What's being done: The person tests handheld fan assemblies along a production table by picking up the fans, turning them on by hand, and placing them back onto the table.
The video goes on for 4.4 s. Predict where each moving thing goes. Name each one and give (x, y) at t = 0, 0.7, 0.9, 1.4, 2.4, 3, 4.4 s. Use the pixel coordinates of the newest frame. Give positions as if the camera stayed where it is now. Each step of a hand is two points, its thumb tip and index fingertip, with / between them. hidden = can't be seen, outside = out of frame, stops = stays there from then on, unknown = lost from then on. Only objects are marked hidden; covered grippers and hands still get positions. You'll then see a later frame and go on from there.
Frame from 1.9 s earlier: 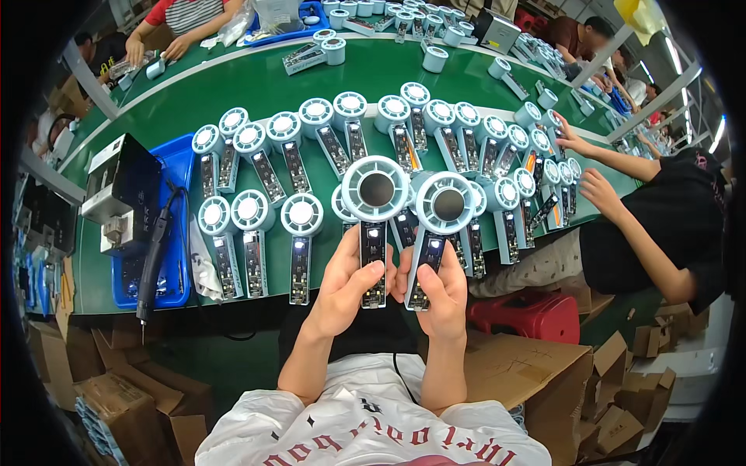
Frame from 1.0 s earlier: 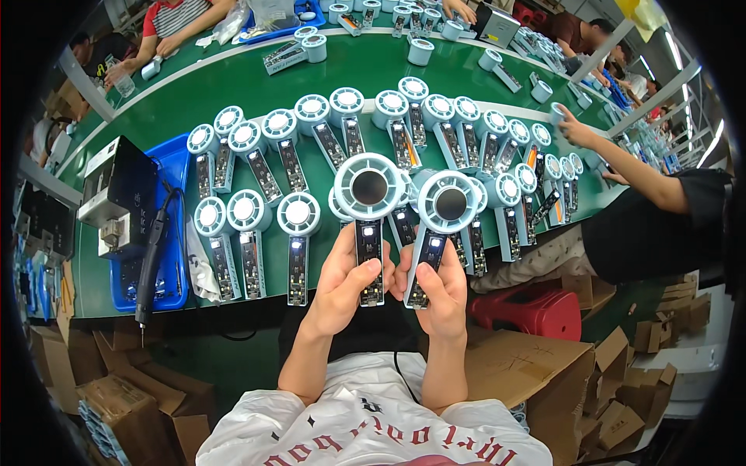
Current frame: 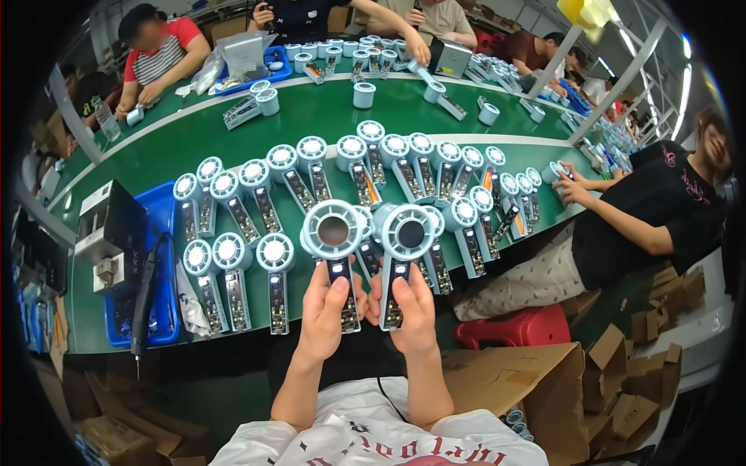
light blue handheld fan: (337, 256) (348, 245) (358, 236) (383, 194) (483, 132) stops
light blue handheld fan: (402, 257) (412, 249) (420, 243) (452, 223) (504, 129) hidden (516, 134)
light blue handheld fan: (364, 92) (364, 92) (364, 92) (364, 92) (331, 91) (398, 72) (341, 5)
light blue handheld fan: (442, 98) (442, 98) (442, 98) (442, 98) (442, 98) (442, 98) (549, 56)
left hand: (345, 279)/(357, 254) (357, 276)/(370, 250) (370, 269)/(382, 242) (398, 214)/(397, 197) (345, 82)/(321, 70) (381, 85)/(394, 81) (324, 113)/(338, 126)
right hand: (397, 281)/(389, 263) (410, 276)/(398, 256) (419, 272)/(406, 252) (420, 250)/(427, 221) (504, 145)/(500, 135) (484, 112)/(480, 85) (530, 203)/(538, 166)

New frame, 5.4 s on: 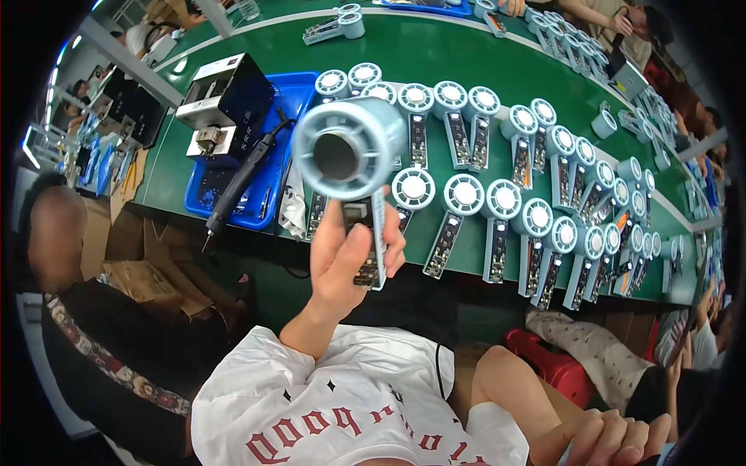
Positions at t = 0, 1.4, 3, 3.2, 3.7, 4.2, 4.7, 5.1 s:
light blue handheld fan: (354, 186) (512, 173) (507, 189) (497, 166) (517, 166) (574, 249) (555, 238) (549, 242)
light blue handheld fan: hidden (578, 210) (561, 216) (555, 193) (610, 239) (622, 307) (616, 304) (604, 299)
left hand: (367, 233)/(383, 189) (512, 241)/(526, 184) (505, 233)/(516, 205) (502, 206)/(511, 183) (518, 219)/(528, 190) (560, 291)/(577, 261) (549, 269)/(558, 252) (539, 275)/(551, 256)
right hand: (619, 465)/(646, 446) (541, 247)/(551, 200) (533, 241)/(536, 211) (532, 218)/(532, 190) (577, 255)/(583, 228) (594, 310)/(601, 280) (593, 308)/(593, 279) (580, 306)/(579, 277)

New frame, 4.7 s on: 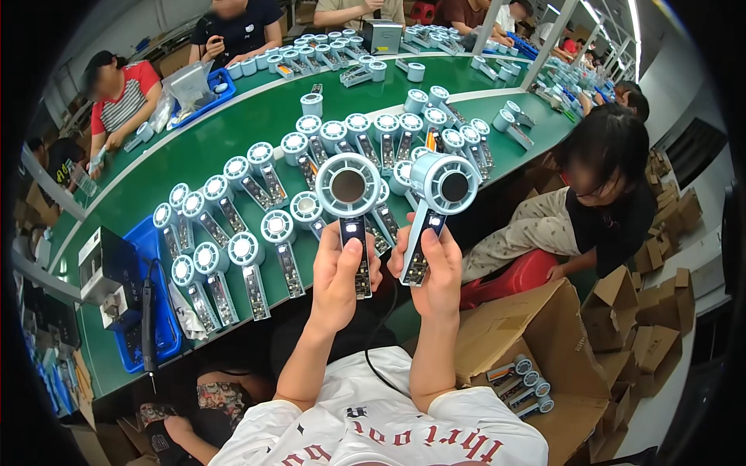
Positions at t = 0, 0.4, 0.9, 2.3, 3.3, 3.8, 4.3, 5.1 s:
light blue handheld fan: (351, 216) (343, 224) (282, 215) (469, 139) (500, 141) stops
light blue handheld fan: (435, 211) (413, 217) (362, 196) (500, 143) (509, 130) stops
light blue handheld fan: (312, 101) (312, 101) (312, 101) (312, 101) (274, 130) (234, 136) (230, 144) (277, 122)
light blue handheld fan: (413, 70) (413, 70) (413, 70) (413, 70) (413, 70) (339, 36) (345, 78) outside
left hand: (354, 241)/(359, 223) (346, 252)/(352, 231) (293, 252)/(293, 222) (368, 265)/(375, 198) (281, 128)/(267, 127) (244, 121)/(236, 118) (231, 158)/(228, 160) (277, 142)/(287, 141)
right hand: (428, 231)/(409, 214) (408, 241)/(391, 223) (359, 225)/(337, 206) (481, 156)/(490, 151) (505, 127)/(510, 122) (387, 75)/(386, 77) (355, 83)/(362, 91) (394, 101)/(390, 91)

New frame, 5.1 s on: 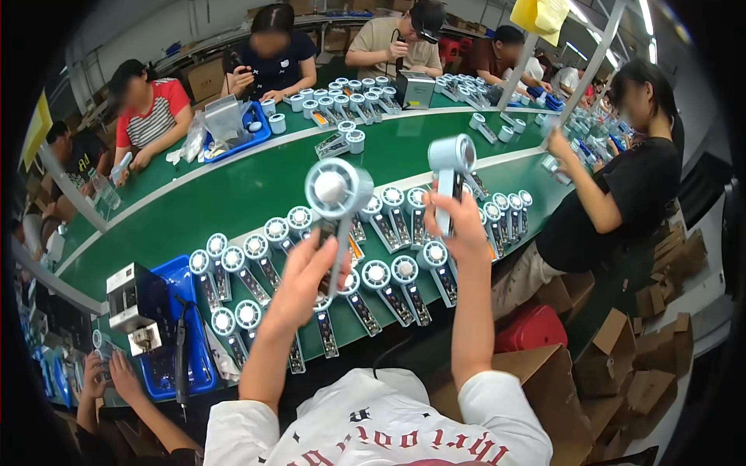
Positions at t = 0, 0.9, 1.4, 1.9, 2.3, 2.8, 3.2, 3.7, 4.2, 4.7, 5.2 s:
light blue handheld fan: (333, 216) (326, 272) (329, 276) (320, 270) (319, 264) (320, 268) (320, 268) (319, 267) (324, 271) (324, 267) (325, 261)
light blue handheld fan: (450, 175) (389, 265) (385, 267) (378, 262) (373, 259) (371, 262) (369, 262) (370, 262) (372, 265) (372, 262) (374, 258)
left hand: (340, 248)/(345, 240) (342, 304)/(343, 272) (339, 303)/(341, 273) (334, 297)/(334, 268) (331, 295)/(331, 264) (332, 297)/(332, 267) (335, 296)/(333, 267) (332, 295)/(334, 269) (331, 292)/(339, 276) (331, 288)/(340, 275) (332, 282)/(339, 269)
right hand: (437, 201)/(433, 185) (376, 300)/(372, 262) (369, 301)/(366, 267) (364, 296)/(359, 258) (362, 294)/(356, 259) (360, 294)/(356, 261) (361, 297)/(357, 266) (361, 296)/(356, 268) (368, 286)/(358, 268) (368, 285)/(359, 267) (372, 278)/(362, 259)

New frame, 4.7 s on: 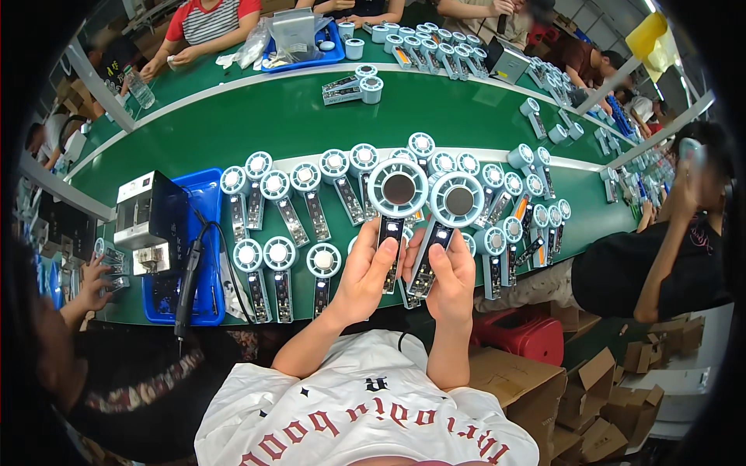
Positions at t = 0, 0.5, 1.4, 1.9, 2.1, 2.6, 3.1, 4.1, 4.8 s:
light blue handheld fan: (393, 218) (391, 210) (395, 206) (349, 196) (332, 188) (420, 220) (413, 224) (414, 245) (434, 249)
light blue handheld fan: (444, 226) (448, 222) (567, 249) (572, 219) (573, 220) (583, 202) hidden hidden hidden
left hand: (391, 242)/(403, 229) (393, 235)/(403, 221) (399, 221)/(407, 208) (348, 213)/(357, 208) (334, 205)/(342, 200) (409, 236)/(420, 234) (406, 245)/(418, 241) (402, 279)/(404, 240) (403, 275)/(412, 254)
right hand: (432, 249)/(427, 226) (437, 242)/(430, 218) (555, 253)/(554, 250) (560, 223)/(559, 223) (563, 231)/(565, 231) (567, 214)/(563, 206) (454, 243)/(442, 241) (404, 275)/(402, 237) (418, 285)/(419, 248)

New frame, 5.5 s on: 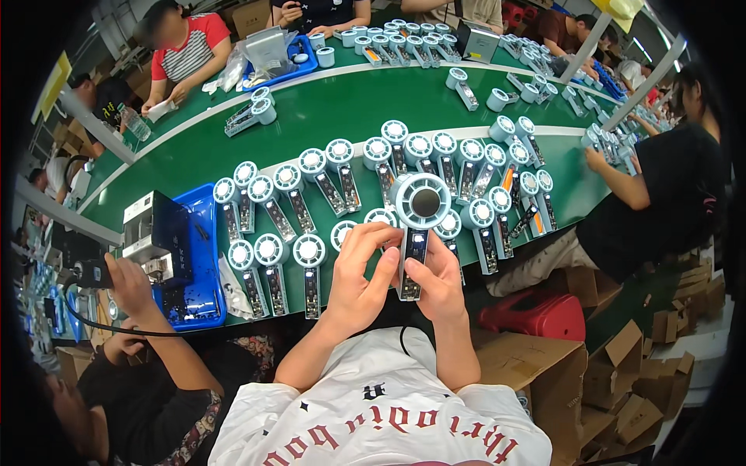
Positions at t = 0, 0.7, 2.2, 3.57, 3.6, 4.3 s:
light blue handheld fan: (417, 228) (410, 221) (407, 238) (357, 294) (355, 297) (283, 290)
left hand: (396, 256)/(401, 236) (393, 253)/(397, 228) (386, 267)/(386, 243) (356, 322)/(337, 294) (353, 325)/(334, 297) (303, 331)/(281, 305)
right hand: (408, 266)/(404, 226) (400, 258)/(397, 216) (401, 271)/(392, 234) (380, 342)/(353, 289) (377, 346)/(353, 293) (365, 336)/(351, 313)

